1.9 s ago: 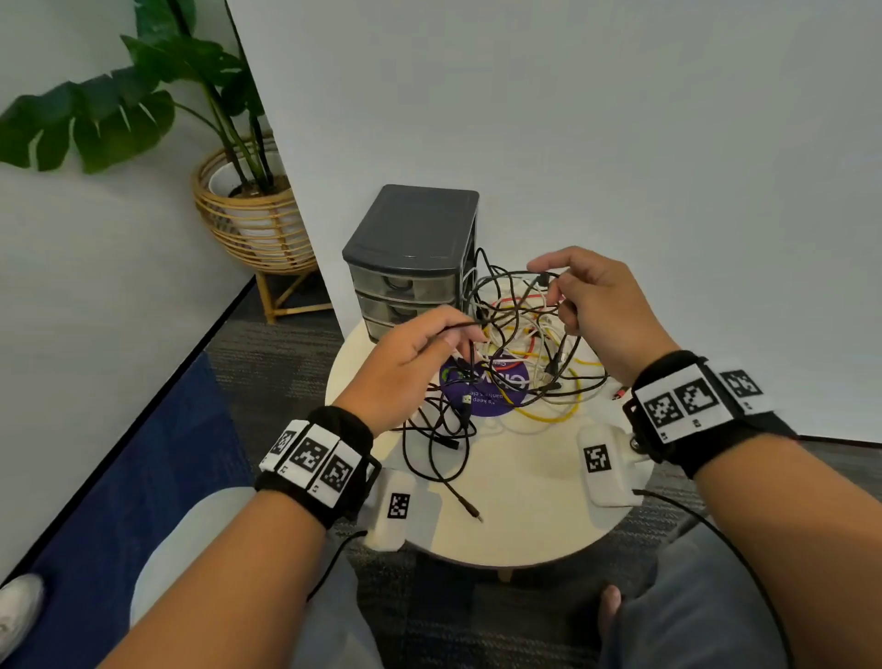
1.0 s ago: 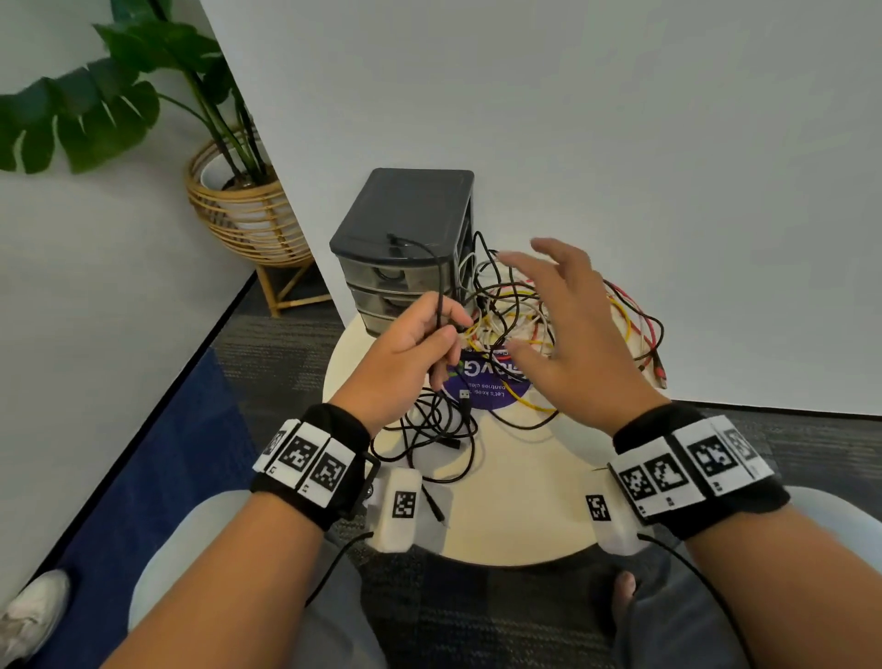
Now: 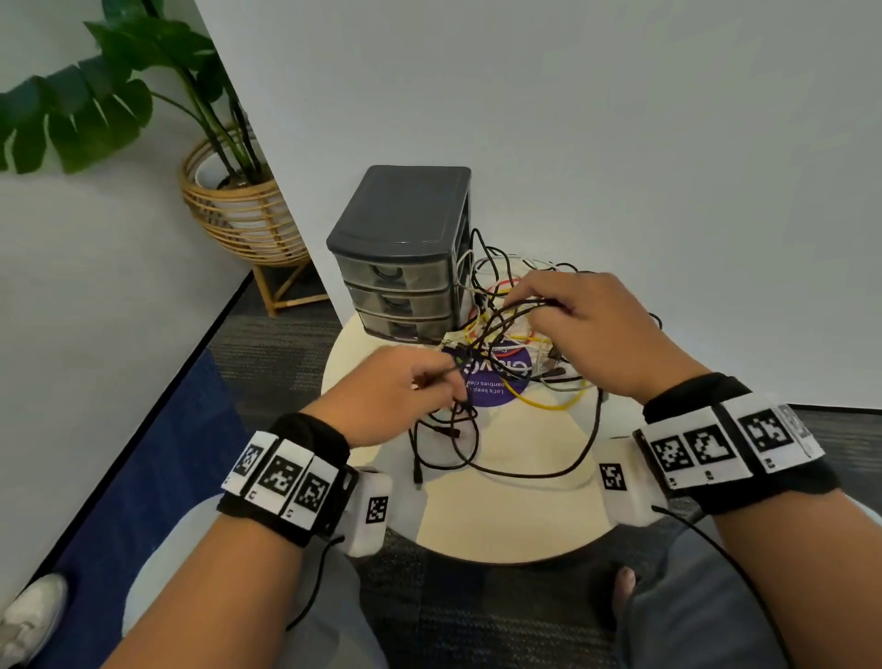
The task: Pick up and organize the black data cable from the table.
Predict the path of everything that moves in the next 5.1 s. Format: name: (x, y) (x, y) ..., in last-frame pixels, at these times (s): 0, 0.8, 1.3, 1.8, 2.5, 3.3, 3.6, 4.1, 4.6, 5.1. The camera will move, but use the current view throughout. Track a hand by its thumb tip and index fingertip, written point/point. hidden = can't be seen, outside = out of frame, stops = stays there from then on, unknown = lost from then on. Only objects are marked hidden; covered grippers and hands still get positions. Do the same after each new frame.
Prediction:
black USB data cable: (444, 425) (430, 416) (428, 421) (388, 381) (417, 391) (462, 386) (464, 390) (477, 404) (487, 418) (480, 449)
thicker black cable: (517, 366) (468, 394) (455, 397) (334, 328) (364, 312) (509, 408) (515, 326) (540, 166) (470, 319) (467, 258)
left hand: (452, 394)/(465, 401) (472, 352)/(477, 346) (467, 358)/(464, 384) (295, 270)/(317, 270) (399, 277)/(431, 253) (470, 350)/(478, 403) (478, 373)/(472, 365) (471, 355)/(464, 375) (431, 270)/(428, 317) (421, 162)/(439, 212)
right hand: (531, 309)/(508, 312) (472, 336)/(443, 303) (462, 342)/(456, 336) (527, 391)/(531, 390) (449, 424)/(440, 358) (542, 277)/(537, 290) (562, 222)/(548, 247) (648, 11)/(613, 42) (582, 232)/(559, 249) (476, 446)/(472, 460)

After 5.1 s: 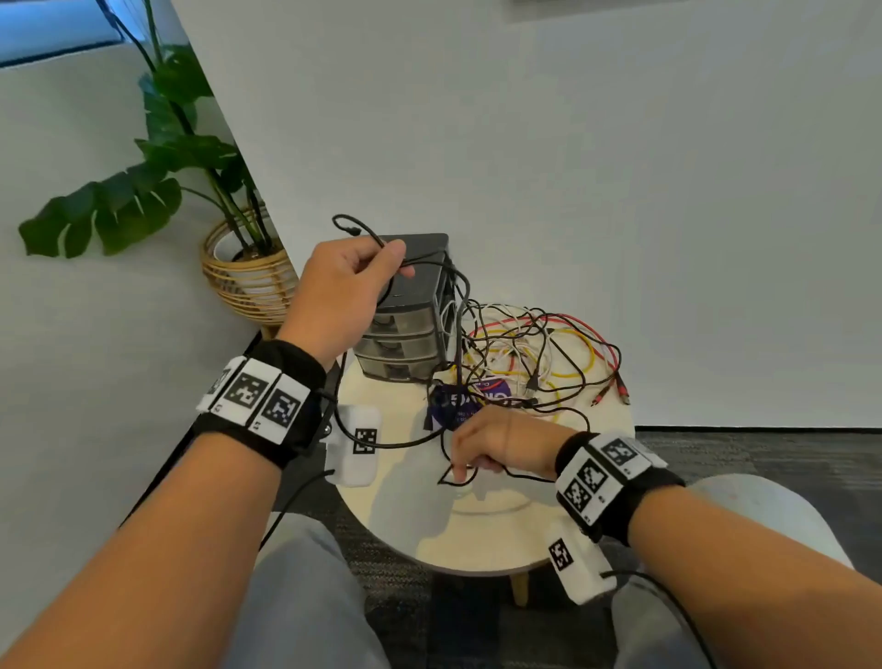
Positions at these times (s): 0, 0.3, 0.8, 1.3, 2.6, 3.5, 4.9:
black USB data cable: (462, 462) (461, 480) (475, 481) (475, 481) (475, 481) (475, 481) (462, 423)
thicker black cable: (441, 303) (456, 317) (488, 307) (504, 249) (473, 273) (524, 292) (524, 292)
left hand: (398, 236)/(414, 270) (420, 272)/(426, 288) (468, 272)/(475, 287) (457, 295)/(466, 300) (416, 307)/(415, 276) (443, 374)/(453, 366) (418, 329)/(447, 324)
right hand: (459, 462)/(457, 475) (463, 477)/(457, 486) (460, 344)/(479, 236) (541, 248)/(527, 269) (520, 292)/(519, 319) (532, 321)/(545, 303) (478, 401)/(458, 391)

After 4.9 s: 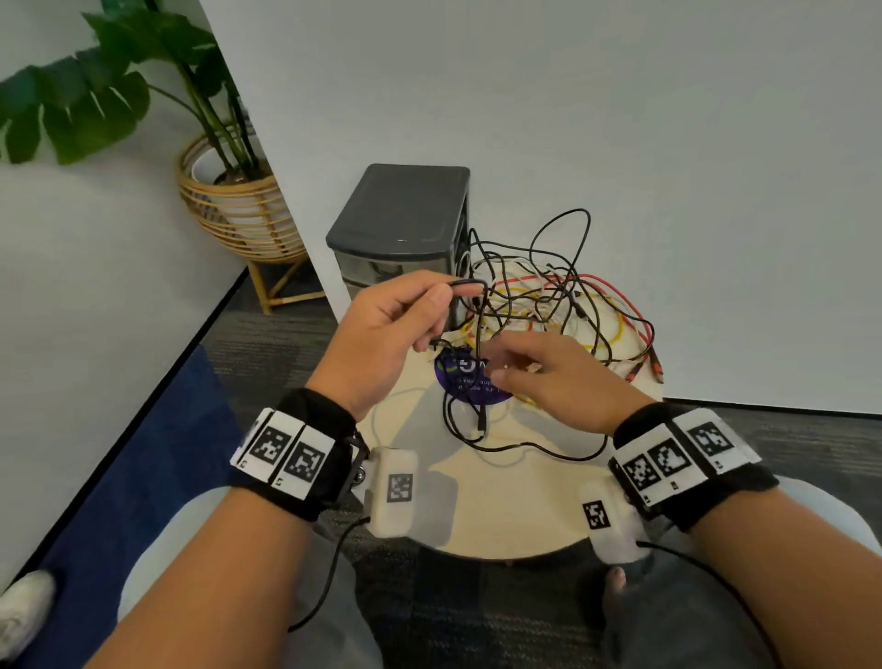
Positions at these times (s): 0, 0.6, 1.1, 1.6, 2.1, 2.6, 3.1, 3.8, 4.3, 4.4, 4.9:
black USB data cable: (480, 400) (454, 407) (437, 407) (436, 397) (491, 343) (493, 344) (493, 343) (503, 318) (484, 300) (487, 290) (486, 297)
left hand: (437, 287)/(474, 283) (414, 282)/(443, 289) (410, 292)/(432, 285) (434, 325)/(438, 314) (455, 336)/(453, 319) (471, 345)/(458, 323) (469, 326)/(450, 332) (424, 275)/(437, 295) (415, 257)/(420, 282) (392, 226)/(418, 243) (344, 54)/(377, 64)
right hand: (497, 373)/(474, 360) (487, 382)/(482, 377) (484, 386)/(446, 367) (480, 353)/(436, 364) (506, 313)/(480, 308) (531, 318)/(495, 302) (520, 329)/(485, 314) (620, 280)/(595, 265) (606, 240)/(601, 251) (627, 217)/(622, 230) (577, 311)/(580, 339)

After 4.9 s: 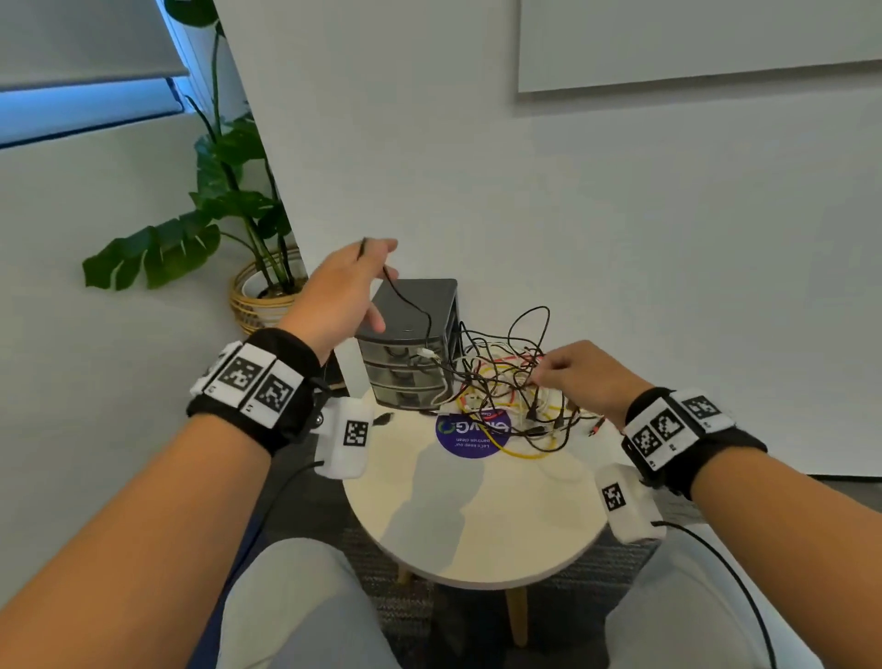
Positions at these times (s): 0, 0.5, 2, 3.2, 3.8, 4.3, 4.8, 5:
black USB data cable: (462, 359) (451, 345) (453, 350) (473, 278) (469, 293) (488, 263) (519, 213) (489, 242)
left hand: (377, 233)/(392, 232) (355, 205)/(369, 190) (438, 318)/(457, 328) (404, 175)/(458, 173) (413, 178)/(465, 175) (434, 172)/(494, 164) (420, 253)/(438, 293) (408, 232)/(455, 239)
right hand: (531, 370)/(535, 390) (586, 403)/(579, 410) (514, 353)/(484, 342) (505, 402)/(497, 422) (503, 488)/(490, 483) (531, 327)/(501, 310) (587, 181)/(565, 220) (538, 281)/(543, 316)

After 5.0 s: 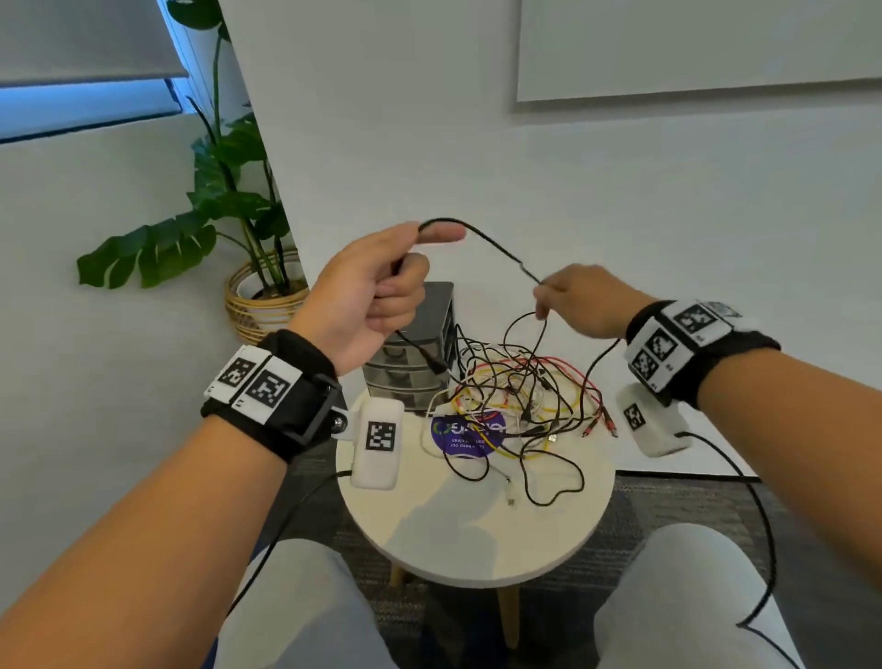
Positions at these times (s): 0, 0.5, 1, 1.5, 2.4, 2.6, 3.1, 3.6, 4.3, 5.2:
black USB data cable: (489, 244) (438, 340) (437, 269) (437, 287) (434, 310) (404, 274) (428, 325) (397, 284) (424, 323) (417, 320)
left hand: (412, 233)/(457, 240) (395, 262)/(406, 255) (413, 226)/(461, 228) (430, 263)/(453, 309) (434, 277)/(466, 323) (397, 233)/(451, 242) (429, 301)/(441, 328) (367, 244)/(426, 249) (430, 289)/(472, 324) (409, 286)/(457, 312)
right hand: (536, 284)/(540, 318) (431, 345)/(450, 380) (462, 286)/(471, 327) (459, 253)/(485, 276) (466, 274)/(497, 296) (456, 295)/(489, 341) (458, 330)/(483, 336) (487, 335)/(526, 338) (453, 283)/(482, 302) (480, 298)/(502, 329)

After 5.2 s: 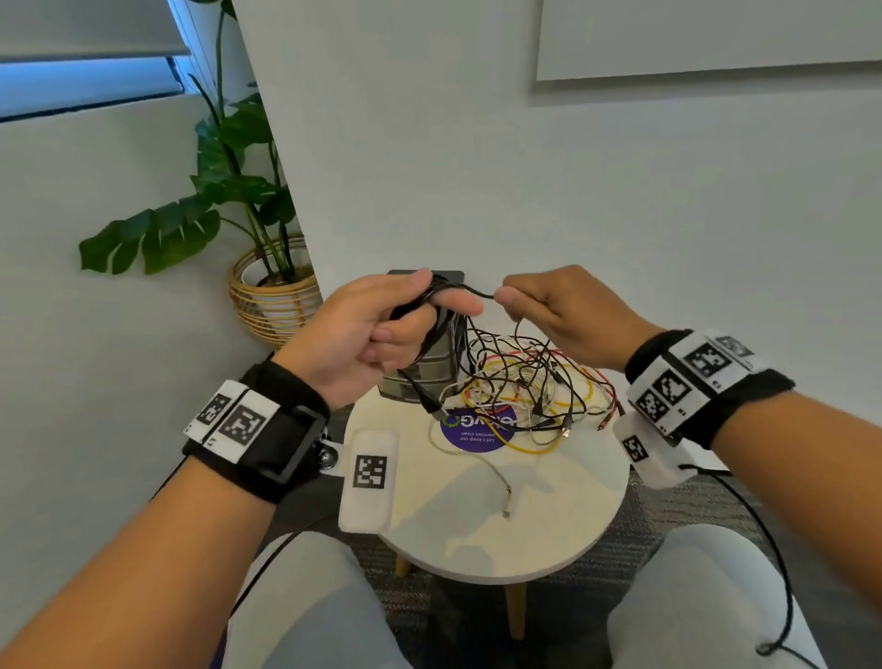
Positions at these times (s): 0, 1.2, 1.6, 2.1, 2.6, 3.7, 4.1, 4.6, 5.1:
black USB data cable: (433, 310) (456, 387) (460, 382) (480, 365) (471, 356) (472, 357) (461, 360) (467, 382) (475, 374)
left hand: (427, 275)/(476, 302) (456, 321)/(480, 357) (454, 333)/(474, 303) (468, 315)/(485, 297) (458, 313)/(484, 309) (471, 322)/(491, 304) (463, 337)/(474, 307) (465, 352)/(484, 351) (472, 348)/(484, 355)
right hand: (498, 288)/(520, 321) (439, 349)/(454, 360) (466, 340)/(459, 349) (488, 334)/(477, 342) (496, 336)/(472, 332) (464, 363)/(458, 342) (490, 358)/(470, 341) (512, 410)/(516, 416) (492, 389)/(483, 368)

